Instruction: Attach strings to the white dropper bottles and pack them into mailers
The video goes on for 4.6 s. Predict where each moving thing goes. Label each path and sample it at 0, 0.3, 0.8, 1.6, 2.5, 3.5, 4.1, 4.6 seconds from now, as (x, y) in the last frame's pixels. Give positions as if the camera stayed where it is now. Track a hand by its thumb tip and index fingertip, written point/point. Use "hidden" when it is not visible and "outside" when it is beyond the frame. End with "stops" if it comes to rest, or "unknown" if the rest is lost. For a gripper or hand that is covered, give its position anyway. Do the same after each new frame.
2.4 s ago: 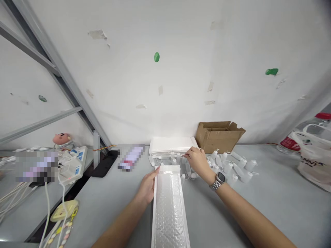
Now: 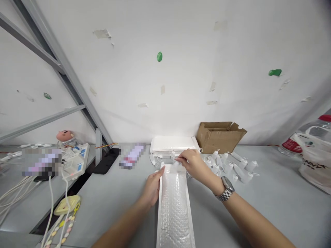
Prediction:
white bubble mailer: (175, 208) (175, 209) (174, 210) (173, 210) (170, 211) (187, 209) (273, 207) (276, 204)
left hand: (168, 167)/(171, 170) (169, 169)/(172, 172) (164, 167)/(168, 169) (163, 166)/(168, 170) (163, 167)/(167, 170) (173, 172)/(170, 161) (163, 155)/(165, 146) (162, 151)/(166, 144)
right hand: (178, 156)/(179, 163) (170, 168)/(171, 177) (166, 170)/(163, 171) (164, 173)/(170, 183) (168, 182)/(170, 183) (190, 173)/(185, 166) (261, 220)/(237, 208) (256, 232)/(248, 212)

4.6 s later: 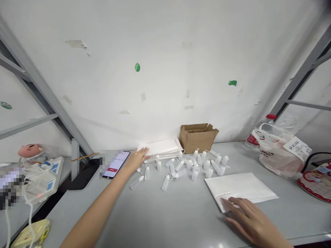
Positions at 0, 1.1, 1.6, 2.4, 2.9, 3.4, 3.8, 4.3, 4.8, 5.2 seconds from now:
white bubble mailer: (241, 189) (232, 189) stops
white bubble mailer: (157, 147) (149, 211) (144, 204) (143, 198) (133, 201) (123, 211) (131, 208) (130, 203) (132, 202) (127, 203)
white dropper bottle: hidden hidden (197, 169) (174, 190) hidden hidden hidden hidden hidden hidden
bunch of white dropper bottles: hidden hidden hidden hidden (170, 178) (170, 178) (172, 176) (171, 179) (162, 190) (160, 196)
left hand: (146, 156)/(150, 149) (159, 247)/(160, 206) (161, 207)/(166, 184) (139, 163)/(146, 159) (124, 178)/(130, 174) (123, 203)/(124, 188) (131, 202)/(129, 190) (128, 199)/(129, 188) (131, 195)/(131, 185) (126, 198)/(129, 186)
right hand: (228, 217)/(221, 201) (178, 201)/(175, 194) (196, 172)/(198, 166) (188, 185)/(184, 186) (164, 210)/(156, 205) (179, 180)/(173, 179) (180, 178)/(178, 181) (184, 177)/(184, 177) (174, 192)/(171, 193) (163, 205)/(162, 204)

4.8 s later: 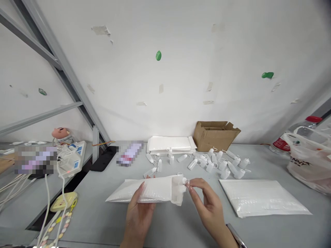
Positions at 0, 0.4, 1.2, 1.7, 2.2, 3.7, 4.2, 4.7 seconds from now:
white bubble mailer: (147, 190) (143, 191) (148, 193) (142, 191) (175, 174) (206, 213) (238, 202) (263, 194)
bunch of white dropper bottles: (181, 185) (177, 190) (180, 186) hidden hidden hidden hidden hidden
right hand: (191, 189)/(188, 189) (178, 199)/(177, 197) (196, 190)/(191, 189) (185, 185)/(179, 176) (199, 178)/(196, 174) (225, 184)/(221, 175) unknown

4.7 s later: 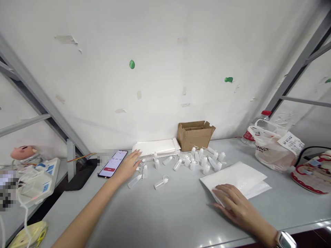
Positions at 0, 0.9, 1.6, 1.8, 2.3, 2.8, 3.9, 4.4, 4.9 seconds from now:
white bubble mailer: (235, 181) (227, 182) stops
white bubble mailer: (154, 146) (122, 156) (124, 183) (115, 192) (118, 193) (132, 205) (142, 206) (139, 212) (139, 212)
white dropper bottle: hidden (203, 161) (162, 191) (166, 188) (167, 195) hidden hidden hidden hidden
white dropper bottle: hidden hidden hidden hidden hidden hidden hidden (180, 170) (185, 161)
left hand: (142, 160)/(143, 152) (126, 167)/(127, 162) (142, 195)/(142, 189) (148, 195)/(147, 190) (153, 201)/(151, 196) unknown
right hand: (218, 202)/(212, 191) (209, 165)/(206, 166) (173, 195)/(169, 195) (176, 187)/(173, 193) (172, 195)/(168, 195) (168, 190)/(168, 196) (184, 173)/(181, 171) (188, 164)/(189, 171) (185, 157)/(185, 153)

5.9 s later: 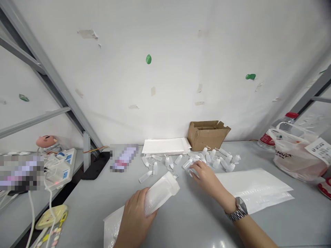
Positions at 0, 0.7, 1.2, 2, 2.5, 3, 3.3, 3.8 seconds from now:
white bubble mailer: (142, 209) (154, 209) (155, 210) (175, 208) (186, 211) (286, 173) (255, 177) (244, 175)
white bubble mailer: (165, 145) (165, 145) (165, 145) (165, 145) (165, 145) (165, 145) (166, 143) (175, 168)
white dropper bottle: (192, 172) (176, 178) hidden hidden hidden hidden hidden hidden
left hand: (151, 206)/(151, 190) (161, 208)/(163, 191) (162, 205)/(162, 185) (180, 217)/(177, 200) (185, 221)/(182, 200) (155, 155)/(156, 143) (151, 148)/(156, 145) (141, 185)/(159, 173)
right hand: (194, 173)/(189, 171) (182, 186)/(179, 176) (184, 182)/(180, 173) (181, 183)/(174, 178) (196, 179)/(188, 175) (279, 187)/(276, 178) (230, 189)/(225, 183) (227, 184)/(214, 169)

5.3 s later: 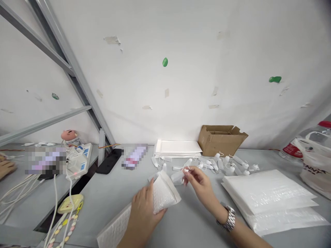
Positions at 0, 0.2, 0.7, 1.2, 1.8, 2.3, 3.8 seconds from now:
white bubble mailer: (139, 214) (146, 209) (154, 210) (160, 211) (164, 214) (166, 212) (190, 187)
white dropper bottle: hidden hidden hidden (231, 161) (187, 191) hidden hidden
white dropper bottle: hidden hidden hidden hidden (258, 166) (244, 168) hidden
left hand: (160, 204)/(155, 180) (164, 202)/(160, 178) (169, 205)/(169, 183) (174, 213)/(173, 187) (182, 210)/(180, 187) (181, 211)/(178, 187) (203, 214)/(159, 163)
right hand: (185, 171)/(182, 173) (183, 183)/(181, 180) (180, 181)/(180, 185) (231, 162)/(232, 159) (196, 189)/(189, 186) (245, 161)/(243, 163) (181, 203)/(175, 179)

